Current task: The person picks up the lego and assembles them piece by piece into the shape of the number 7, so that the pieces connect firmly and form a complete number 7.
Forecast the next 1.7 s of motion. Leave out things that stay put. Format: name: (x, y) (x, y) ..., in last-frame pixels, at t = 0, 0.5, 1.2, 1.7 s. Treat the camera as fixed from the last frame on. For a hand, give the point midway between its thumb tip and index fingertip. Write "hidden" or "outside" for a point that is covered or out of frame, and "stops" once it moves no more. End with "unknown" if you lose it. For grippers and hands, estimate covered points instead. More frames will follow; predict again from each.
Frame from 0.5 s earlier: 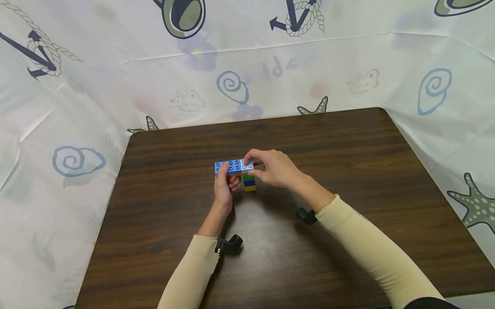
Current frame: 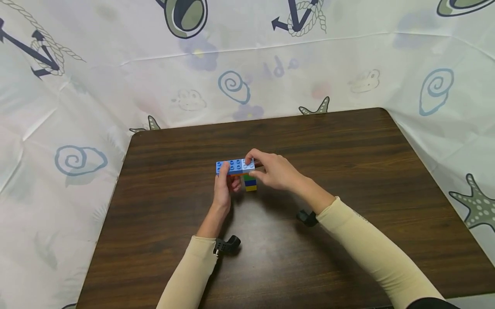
multicolored lego number 7: (246, 173) (251, 170) (262, 176) (265, 180)
left hand: (226, 168) (217, 162) (230, 168) (234, 176)
right hand: (242, 169) (248, 165) (257, 161) (259, 167)

